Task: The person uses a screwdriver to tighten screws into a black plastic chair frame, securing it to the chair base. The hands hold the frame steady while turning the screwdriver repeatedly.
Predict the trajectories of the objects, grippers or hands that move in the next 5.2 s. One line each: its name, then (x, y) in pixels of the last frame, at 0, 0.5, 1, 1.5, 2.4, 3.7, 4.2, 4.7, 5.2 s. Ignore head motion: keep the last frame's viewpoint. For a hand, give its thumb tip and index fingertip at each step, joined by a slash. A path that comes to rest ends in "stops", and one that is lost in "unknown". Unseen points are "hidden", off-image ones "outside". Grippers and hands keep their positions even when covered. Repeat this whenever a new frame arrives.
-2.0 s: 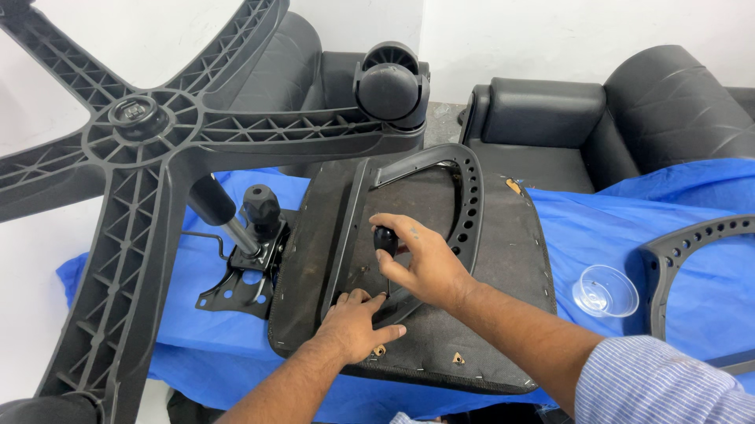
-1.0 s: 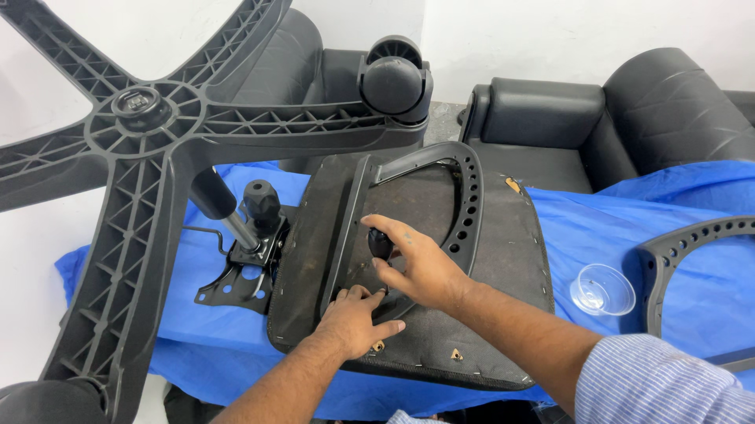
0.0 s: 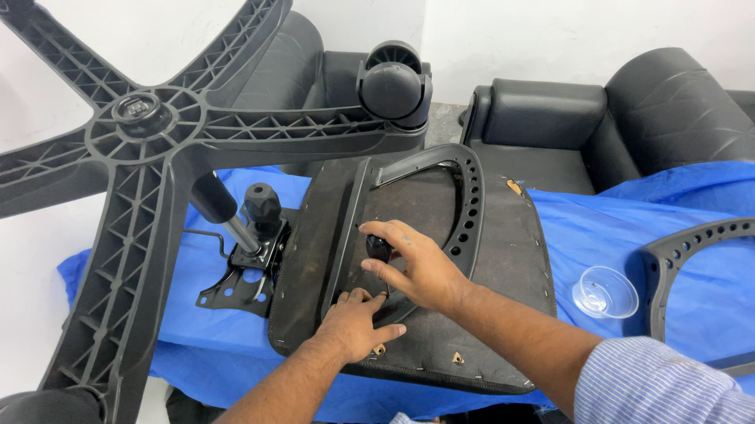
black-handled screwdriver: (379, 252) (374, 251) (385, 246) (396, 245) (394, 247) (391, 252) (390, 253) (389, 264) (399, 263)
left hand: (403, 329)/(380, 296) (406, 326)/(382, 297) (385, 299)/(384, 290) (387, 300)/(385, 289) (406, 309)/(376, 287) (399, 344)/(379, 289) (393, 342)/(377, 289) (398, 333)/(380, 290) (394, 333)/(380, 291)
right hand: (364, 268)/(358, 228) (372, 268)/(356, 229) (377, 256)/(369, 214) (389, 250)/(392, 211) (388, 231)/(384, 215) (384, 233)/(376, 225) (379, 241)/(377, 224) (389, 259)/(371, 237) (393, 268)/(382, 244)

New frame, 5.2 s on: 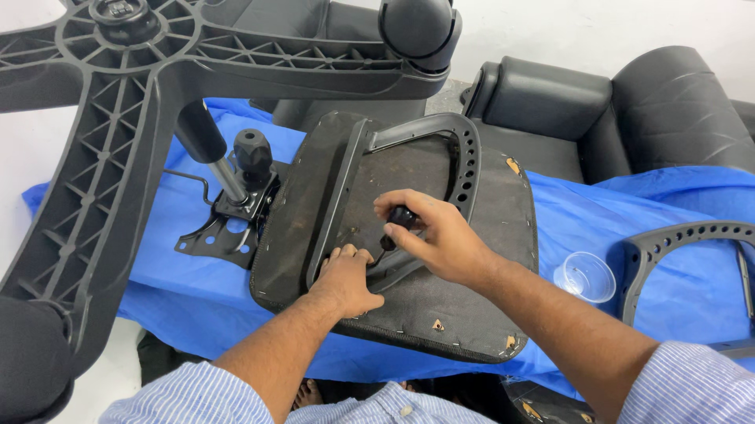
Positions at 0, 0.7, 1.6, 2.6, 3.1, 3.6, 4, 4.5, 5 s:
black-handled screwdriver: (395, 228) (390, 231) (389, 223) stops
right hand: (388, 234)/(380, 207) (387, 213)/(374, 219) (394, 197)/(382, 205) (388, 197)/(375, 201) (393, 192)/(382, 194) stops

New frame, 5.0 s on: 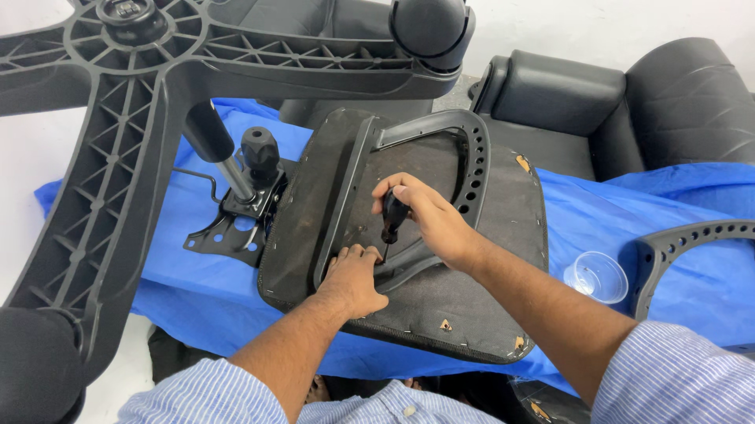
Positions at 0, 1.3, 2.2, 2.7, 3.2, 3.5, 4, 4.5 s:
left hand: (379, 301)/(375, 257) (390, 291)/(368, 267) (391, 291)/(375, 272) (383, 297)/(382, 285) (389, 295)/(381, 280) (388, 291)/(376, 275) stops
right hand: (398, 189)/(376, 199) (390, 217)/(388, 184) (382, 220)/(382, 185) (377, 223)/(380, 183) (377, 228)/(374, 185) (388, 222)/(386, 184) (388, 220)/(379, 183) (388, 206)/(378, 186)

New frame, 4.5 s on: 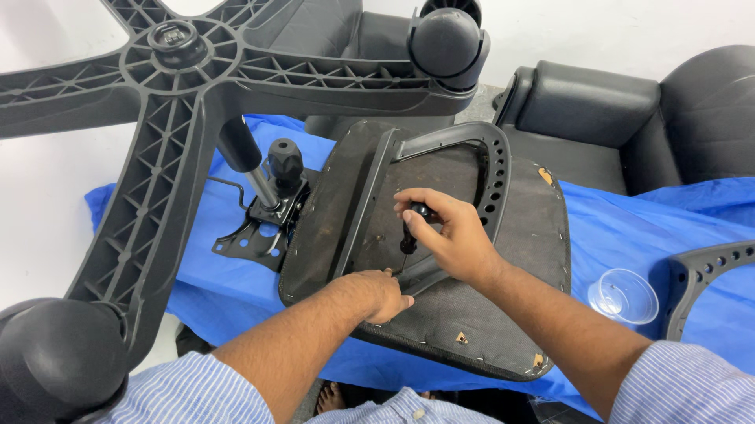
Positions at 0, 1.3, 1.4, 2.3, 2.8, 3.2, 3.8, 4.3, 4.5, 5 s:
left hand: (408, 299)/(396, 281) (407, 312)/(370, 227) stops
right hand: (408, 217)/(398, 197) (419, 190)/(405, 210) (422, 189)/(404, 210) (433, 179)/(409, 204) (425, 186)/(404, 201) (426, 186)/(411, 198) (429, 184)/(417, 200) (431, 182)/(417, 194) (426, 188)/(410, 200) (423, 190)/(413, 194)

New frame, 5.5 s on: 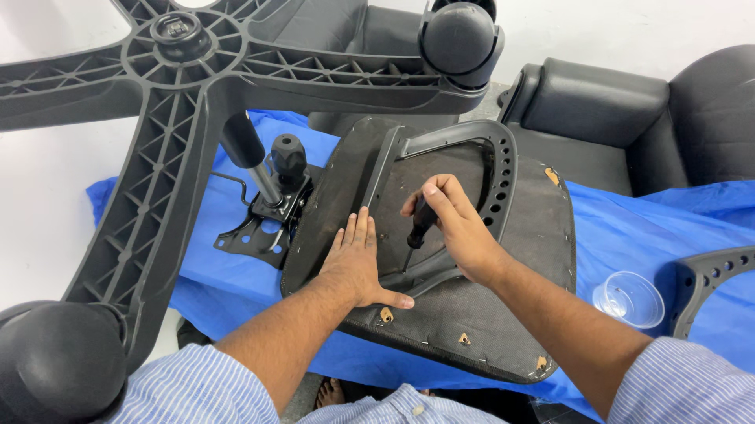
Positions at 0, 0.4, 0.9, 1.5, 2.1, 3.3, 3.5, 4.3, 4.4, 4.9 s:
right hand: (432, 185)/(417, 197) (430, 187)/(418, 195) (426, 187)/(409, 196) (436, 182)/(419, 192) (428, 187)/(418, 196) (430, 189)/(412, 198) (432, 185)/(418, 196) (409, 208)/(415, 207) (411, 212)/(411, 207) (430, 197)/(418, 207)

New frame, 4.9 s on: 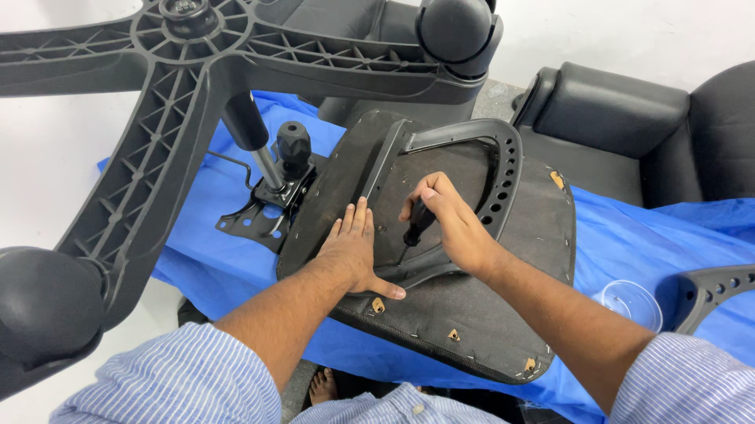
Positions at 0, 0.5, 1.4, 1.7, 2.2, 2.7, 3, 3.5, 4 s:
left hand: (400, 305)/(363, 208) (402, 302)/(368, 205) (400, 299)/(365, 203) (399, 301)/(367, 206) (399, 302)/(356, 214) (407, 287)/(356, 215) stops
right hand: (427, 190)/(415, 200) (431, 179)/(411, 192) (421, 185)/(403, 191) (411, 193)/(405, 199) (413, 198)/(415, 202) (414, 201)/(420, 202) (409, 205)/(419, 203) (411, 207)/(411, 202) (390, 209)/(400, 203)

